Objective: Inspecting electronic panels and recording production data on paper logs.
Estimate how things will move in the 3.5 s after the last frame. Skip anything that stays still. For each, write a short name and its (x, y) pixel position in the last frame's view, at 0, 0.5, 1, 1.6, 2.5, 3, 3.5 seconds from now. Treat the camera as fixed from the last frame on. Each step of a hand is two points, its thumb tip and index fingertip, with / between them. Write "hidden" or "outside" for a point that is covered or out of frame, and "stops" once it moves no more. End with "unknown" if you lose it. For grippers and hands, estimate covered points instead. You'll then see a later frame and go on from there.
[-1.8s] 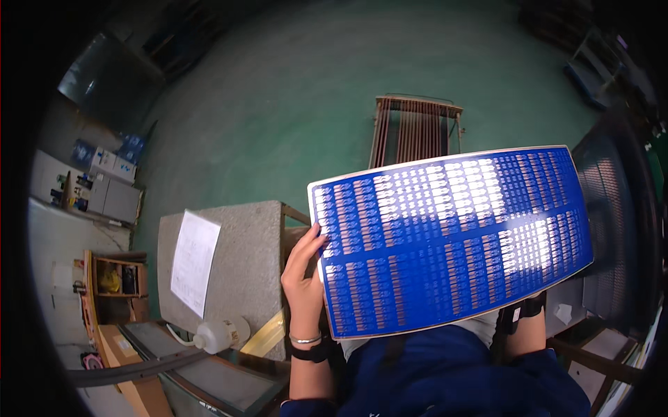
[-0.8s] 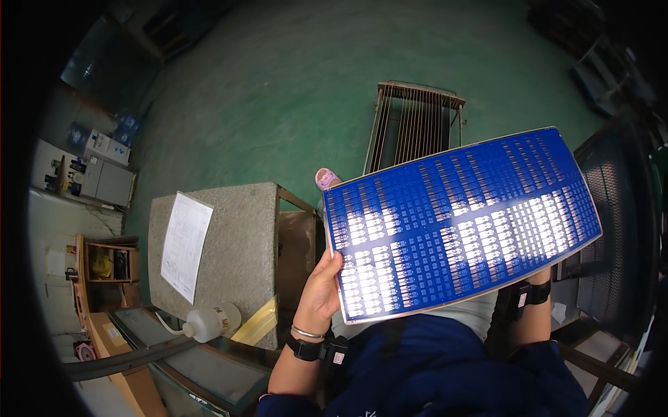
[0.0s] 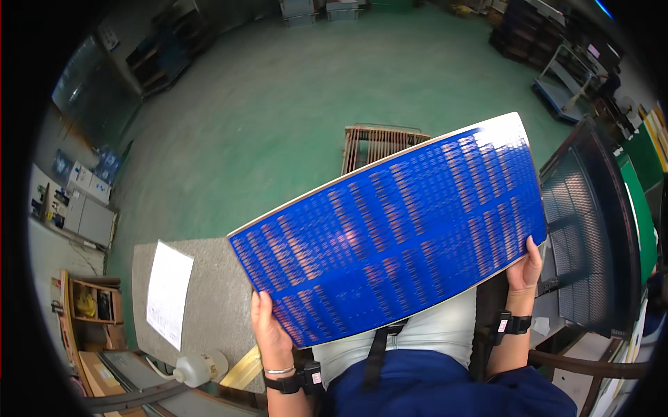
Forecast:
blue circuit board panel: (402, 240) (399, 234) (395, 231) (421, 161) (371, 168) (368, 170) (357, 186)
left hand: (261, 293)/(267, 277) (255, 297)/(263, 286) (264, 296)/(277, 286) (333, 269)/(345, 264) (264, 258)/(236, 231) (271, 293)/(250, 277) (289, 266)/(276, 247)
right hand: (529, 238)/(522, 221) (510, 245)/(506, 217) (494, 235)/(486, 213) (431, 199)/(433, 188) (375, 192)/(378, 176) (371, 189)/(375, 173) (355, 207)/(357, 200)

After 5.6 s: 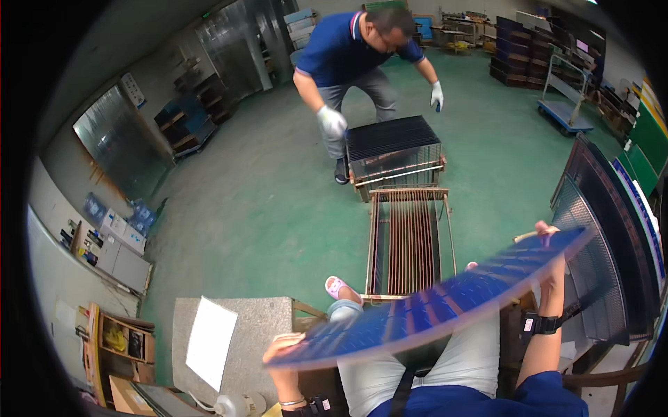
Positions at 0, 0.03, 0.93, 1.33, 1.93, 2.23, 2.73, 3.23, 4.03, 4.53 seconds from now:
blue circuit board panel: (438, 308) (442, 310) (438, 295) (443, 298) (419, 259) (422, 229) (385, 230) (390, 232) (377, 249) hidden
left hand: (298, 344)/(295, 341) (304, 345)/(301, 341) (312, 343)/(308, 334) (310, 347)/(308, 336) (350, 336)/(351, 324) (392, 335)/(397, 334) (350, 318)/(352, 314) (345, 313)/(347, 310) stops
right hand: (542, 242)/(542, 231) (547, 242)/(548, 229) (553, 260)/(539, 244) (544, 241)/(533, 224) (472, 280)/(445, 271) (438, 250)/(437, 244) (391, 244)/(393, 229) (396, 239)/(397, 226) (380, 262)/(385, 259) (381, 249)/(386, 252)

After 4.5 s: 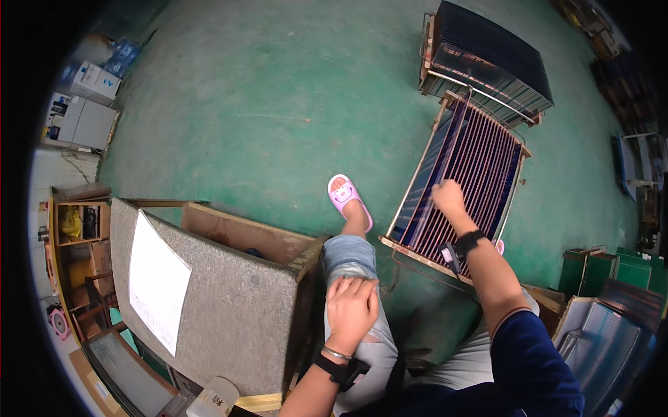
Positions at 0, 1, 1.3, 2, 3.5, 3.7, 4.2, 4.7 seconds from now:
blue circuit board panel: (434, 174) (521, 310) (501, 360) (522, 394) (516, 197) (472, 177) (463, 178) (440, 177)
left hand: (373, 290)/(375, 285) (335, 352)/(344, 333) (290, 363)/(295, 345) (335, 400)/(331, 389) (377, 301)/(381, 296) (370, 298)/(379, 296) (366, 301)/(378, 299) (366, 302)/(378, 301)
right hand: (437, 185)/(439, 191) (605, 325)/(609, 307) (600, 342)/(601, 323) (600, 370)/(610, 344) (509, 240)/(519, 223) (466, 210)/(482, 193) (470, 197)/(480, 180) (430, 193)/(438, 179)

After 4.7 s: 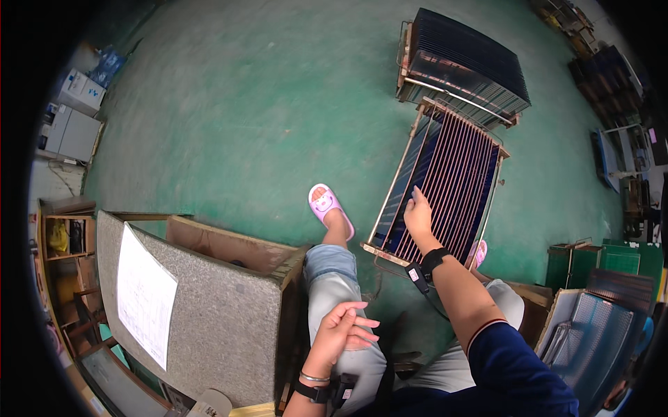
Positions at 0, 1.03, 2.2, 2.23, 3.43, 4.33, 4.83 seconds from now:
blue circuit board panel: hidden (500, 204) (480, 344) (481, 344) (487, 405) (506, 375) (502, 376)
left hand: (352, 308)/(364, 307) (396, 346)/(402, 319) (300, 385)/(311, 367) (300, 385)/(311, 367) outside (315, 374)/(310, 358) (320, 383)/(311, 364)
right hand: (411, 198)/(418, 184) (512, 286)/(495, 270) (583, 318)/(582, 301) (582, 318)/(582, 302) (594, 314)/(599, 308) (592, 333)/(597, 313) (587, 334)/(596, 311)

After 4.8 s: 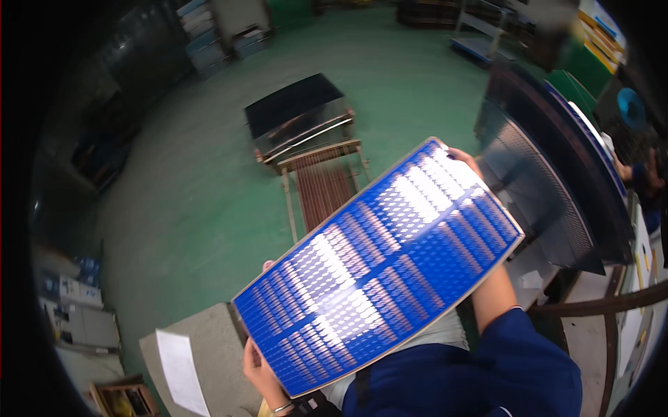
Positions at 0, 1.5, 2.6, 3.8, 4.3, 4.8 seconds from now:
blue circuit board panel: (378, 271) (300, 181) (300, 200) hidden hidden hidden
left hand: (262, 344)/(255, 335) (313, 302)/(316, 296) (300, 302)/(306, 295) (300, 279)/(303, 278) (300, 283)/(301, 282) (335, 253)/(334, 262)
right hand: (454, 172)/(445, 150) (319, 210)/(319, 198) (309, 212)/(311, 200) (558, 71)/(547, 61) (618, 146)/(615, 145) (607, 162)/(603, 151)

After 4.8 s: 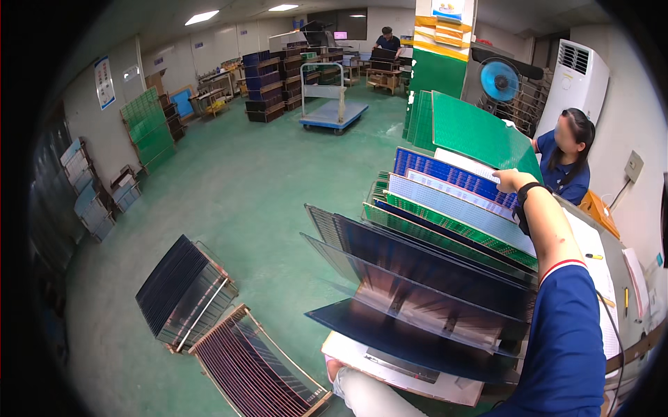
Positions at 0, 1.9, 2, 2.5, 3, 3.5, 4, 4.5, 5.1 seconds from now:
blue circuit board panel: (454, 179) (122, 377) (127, 378) (222, 389) (232, 390) (228, 395) (228, 393) (233, 391) (239, 392)
right hand: (503, 187)/(494, 175) (119, 371)/(118, 360) (134, 381)/(134, 374) (222, 390)/(224, 390) (226, 382)/(218, 369) (226, 395)/(217, 381) (227, 395)/(219, 379) (203, 362)/(203, 348) (233, 377)/(221, 363)

